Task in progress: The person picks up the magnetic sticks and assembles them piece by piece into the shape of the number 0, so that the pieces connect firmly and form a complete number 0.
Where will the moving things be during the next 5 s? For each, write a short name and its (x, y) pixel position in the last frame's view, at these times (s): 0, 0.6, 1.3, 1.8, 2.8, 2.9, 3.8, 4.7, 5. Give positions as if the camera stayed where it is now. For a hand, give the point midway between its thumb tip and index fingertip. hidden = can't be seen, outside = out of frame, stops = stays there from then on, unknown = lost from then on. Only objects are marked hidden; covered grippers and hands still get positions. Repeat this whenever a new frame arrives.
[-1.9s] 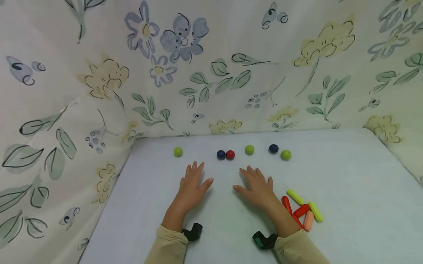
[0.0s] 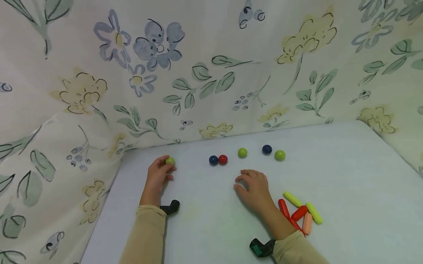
green magnetic ball: (171, 161) (178, 178) (190, 187) (196, 186) (209, 193) stops
yellow magnetic stick: (292, 199) (292, 199) (292, 199) (271, 186) (227, 191) (227, 191) (223, 190) stops
left hand: (169, 160) (175, 172) (190, 181) (197, 181) (210, 193) stops
right hand: (234, 185) (235, 184) (286, 189) (268, 189) (223, 193) (222, 193) (223, 192) (225, 189) (227, 187)

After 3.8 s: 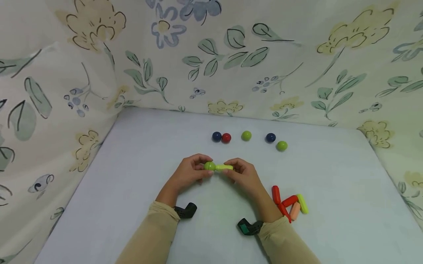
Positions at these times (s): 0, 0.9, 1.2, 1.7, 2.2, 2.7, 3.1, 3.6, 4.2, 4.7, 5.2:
green magnetic ball: (210, 166) (209, 166) (208, 164) (208, 164) (206, 161) (198, 153) (198, 153) (199, 153) (199, 155) stops
green magnetic ball: (247, 136) (247, 136) (247, 136) (247, 136) (247, 136) (247, 136) (247, 136) (241, 143) (238, 155) (235, 158) (233, 159)
yellow magnetic stick: (224, 167) (223, 167) (222, 166) (222, 166) (220, 164) (211, 155) (211, 156) (212, 156) stops
left hand: (212, 168) (211, 166) (210, 166) (210, 165) (208, 162) (199, 152) (200, 152) (201, 153) (202, 154) stops
right hand: (224, 168) (225, 167) (228, 165) (228, 165) (227, 165) (237, 143) (248, 132) (240, 143) (238, 153) (234, 159) (232, 159)

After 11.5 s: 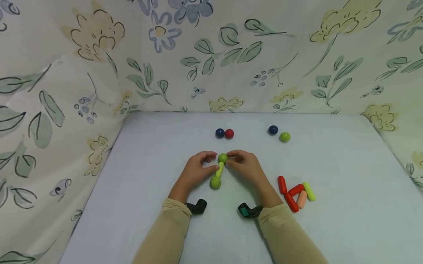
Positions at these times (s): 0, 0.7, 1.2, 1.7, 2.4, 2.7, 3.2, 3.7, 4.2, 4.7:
red magnetic stick: (282, 185) (282, 185) (282, 185) (273, 176) (261, 170) (259, 169) (257, 165) (241, 163) (234, 165) (231, 166)
red magnetic stick: (291, 202) (291, 202) (291, 202) (282, 191) (272, 183) stops
right hand: (227, 159) (228, 159) (279, 170) (268, 170) (259, 170) (257, 170) (256, 166) (238, 164) (230, 166) (228, 167)

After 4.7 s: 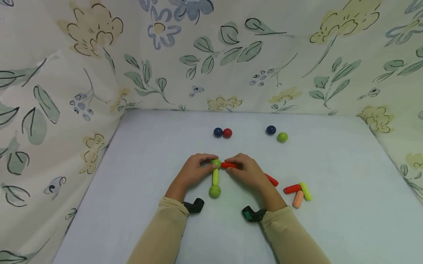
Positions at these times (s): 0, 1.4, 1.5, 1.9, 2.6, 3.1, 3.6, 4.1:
green magnetic ball: (282, 137) (282, 137) (282, 137) (282, 137) (282, 137) (282, 137) (281, 138) (279, 145)
right hand: (226, 166) (226, 164) (226, 165) (227, 164) (227, 164) (251, 149) (280, 137) (281, 140)

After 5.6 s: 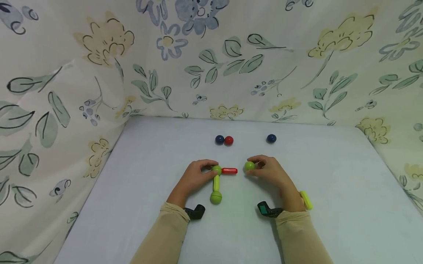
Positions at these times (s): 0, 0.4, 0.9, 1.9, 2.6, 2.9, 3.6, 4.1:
green magnetic ball: (216, 197) (216, 197) (216, 197) (216, 197) (217, 197) (218, 197) (218, 197) (236, 210)
green magnetic ball: (217, 170) (217, 170) (217, 170) (217, 170) (217, 170) (217, 169) (216, 170) (214, 190)
green magnetic ball: (249, 166) (244, 171) (243, 171) (242, 171) (242, 171) (242, 170) (241, 169) (231, 172)
yellow magnetic stick: (217, 183) (216, 183) (216, 183) (216, 183) (217, 183) (217, 183) (217, 183) (224, 199)
red magnetic stick: (229, 171) (229, 171) (229, 171) (229, 172) (229, 171) (229, 170) (228, 170) (223, 180)
right hand: (248, 167) (242, 172) (241, 173) (241, 173) (240, 172) (240, 171) (239, 170) (232, 171)

